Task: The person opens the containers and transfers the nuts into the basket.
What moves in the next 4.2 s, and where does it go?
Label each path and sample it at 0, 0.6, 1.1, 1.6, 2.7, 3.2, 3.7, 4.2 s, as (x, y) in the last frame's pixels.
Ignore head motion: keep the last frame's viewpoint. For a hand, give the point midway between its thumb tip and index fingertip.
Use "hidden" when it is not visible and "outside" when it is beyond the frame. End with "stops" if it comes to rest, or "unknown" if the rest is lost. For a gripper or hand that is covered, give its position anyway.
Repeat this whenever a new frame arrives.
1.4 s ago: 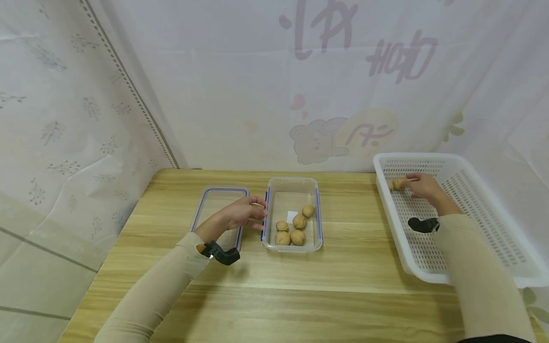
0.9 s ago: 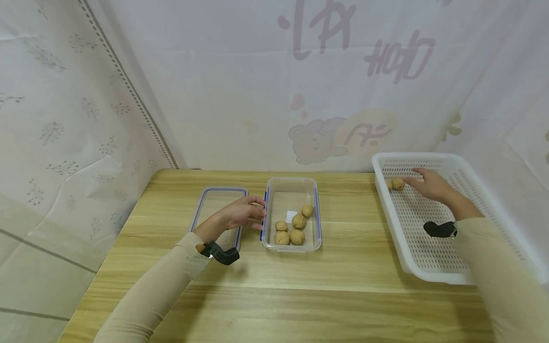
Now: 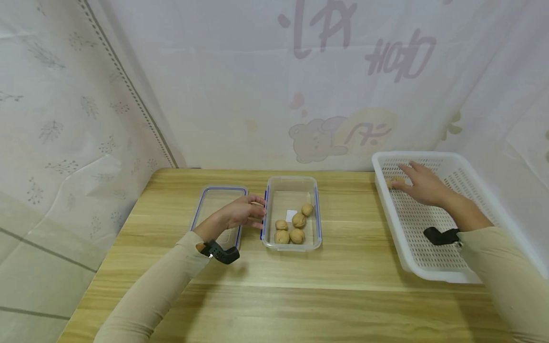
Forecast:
right hand: (392, 174) (373, 173) (355, 174) (335, 177) (288, 188) (288, 197) (298, 209) (301, 211)

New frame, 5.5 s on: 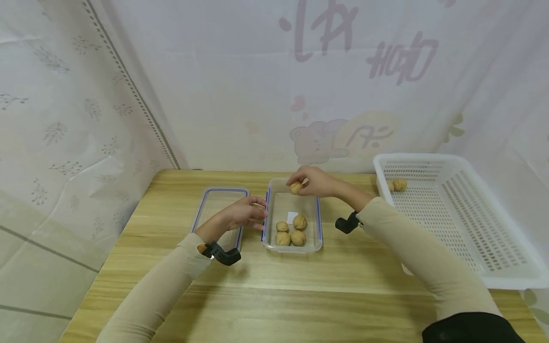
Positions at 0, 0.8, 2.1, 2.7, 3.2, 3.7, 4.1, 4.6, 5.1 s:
small walnut: (295, 188) (326, 176) (403, 167) (416, 177) (413, 184) stops
right hand: (286, 189) (317, 176) (397, 165) (409, 175) (407, 181) (406, 181) (409, 181) (411, 177) (413, 171)

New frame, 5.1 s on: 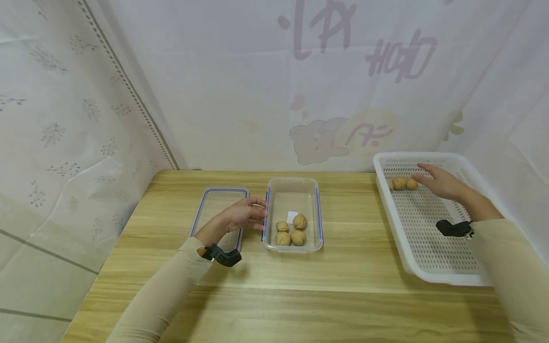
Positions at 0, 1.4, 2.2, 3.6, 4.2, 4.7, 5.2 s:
right hand: (412, 169) (365, 174) (332, 179) (282, 193) (281, 210) (290, 222) (292, 224)

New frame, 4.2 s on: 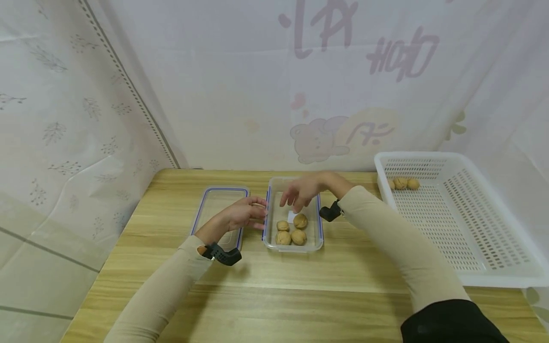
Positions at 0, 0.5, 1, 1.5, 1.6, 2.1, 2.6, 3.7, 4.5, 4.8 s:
large walnut: (300, 221) (300, 221) (300, 221) (299, 219) (298, 217) (297, 209) (308, 197) (366, 180) (410, 177) (421, 177)
right hand: (281, 210) (290, 221) (293, 224) (292, 220) (292, 219) (289, 211) (299, 199) (356, 181) (401, 177) (412, 178)

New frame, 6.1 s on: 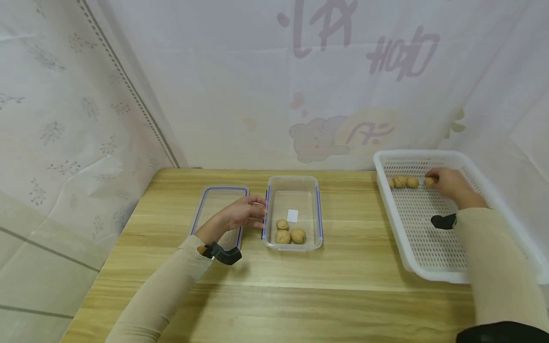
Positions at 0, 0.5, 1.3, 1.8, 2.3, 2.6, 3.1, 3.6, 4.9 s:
right hand: (426, 181) (419, 182) (422, 178) (421, 169) (417, 166) (405, 166) (378, 168) (350, 173) (286, 195)

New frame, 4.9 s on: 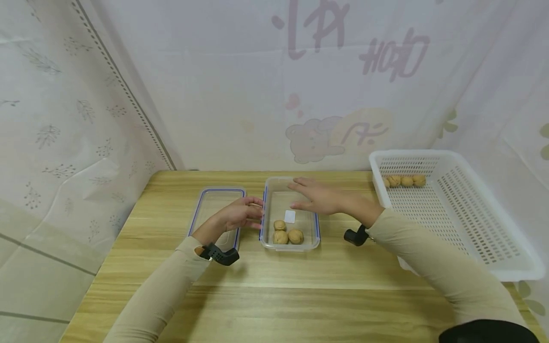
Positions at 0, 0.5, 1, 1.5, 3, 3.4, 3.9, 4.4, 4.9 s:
small walnut: (280, 225) (280, 225) (280, 225) (279, 225) (297, 190) (322, 173) (349, 164) (377, 161) (392, 170)
right hand: (283, 195) (273, 210) (273, 223) (272, 229) (287, 191) (312, 173) (342, 162) (371, 159) (385, 167)

